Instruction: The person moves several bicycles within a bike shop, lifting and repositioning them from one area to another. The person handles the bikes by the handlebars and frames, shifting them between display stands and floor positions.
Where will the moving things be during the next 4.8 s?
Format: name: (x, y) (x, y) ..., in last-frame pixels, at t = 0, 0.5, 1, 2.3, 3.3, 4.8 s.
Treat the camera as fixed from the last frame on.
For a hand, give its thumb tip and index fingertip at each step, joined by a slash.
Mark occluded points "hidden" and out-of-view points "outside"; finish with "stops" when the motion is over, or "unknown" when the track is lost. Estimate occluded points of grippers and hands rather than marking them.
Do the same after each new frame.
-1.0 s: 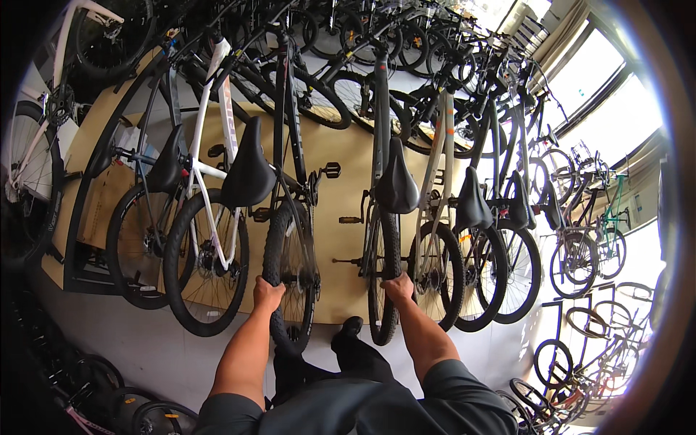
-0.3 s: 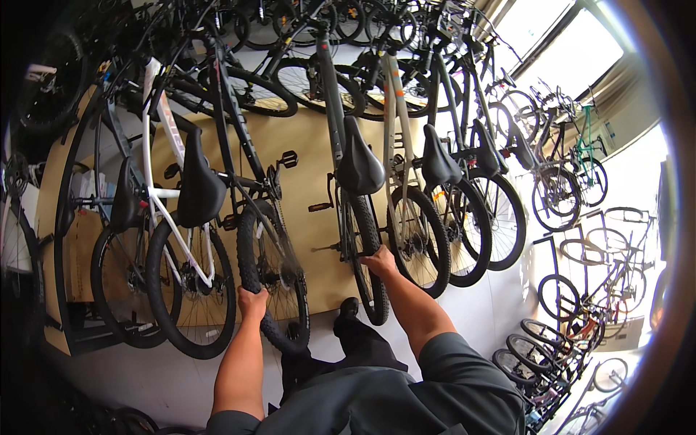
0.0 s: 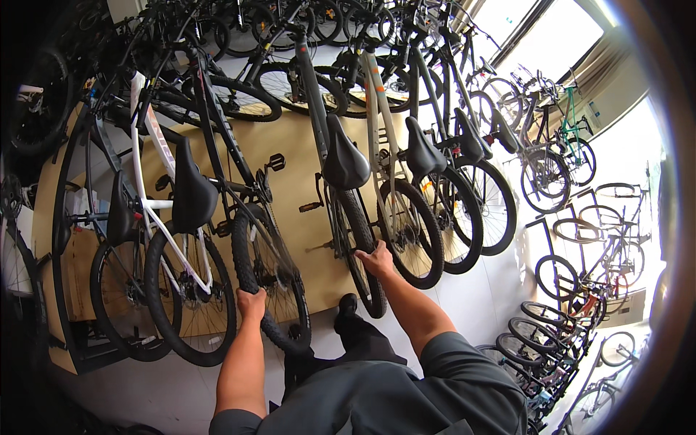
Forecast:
black mountain bike: (241, 181) (240, 184) (231, 178) (234, 162) (226, 160) (223, 162)
dark gray mountain bike: (332, 161) (332, 160) (328, 154) (324, 140) (320, 150) (291, 133)
left hand: (262, 290)/(244, 290) (265, 286)/(246, 287) (259, 298)/(244, 298) (244, 89)/(237, 90) (177, 171)/(180, 180) (197, 195)/(202, 213)
right hand: (358, 254)/(379, 243) (378, 265)/(395, 254) (354, 175)/(375, 166) (349, 169)/(363, 170) (366, 175)/(371, 183) (220, 213)/(222, 223)

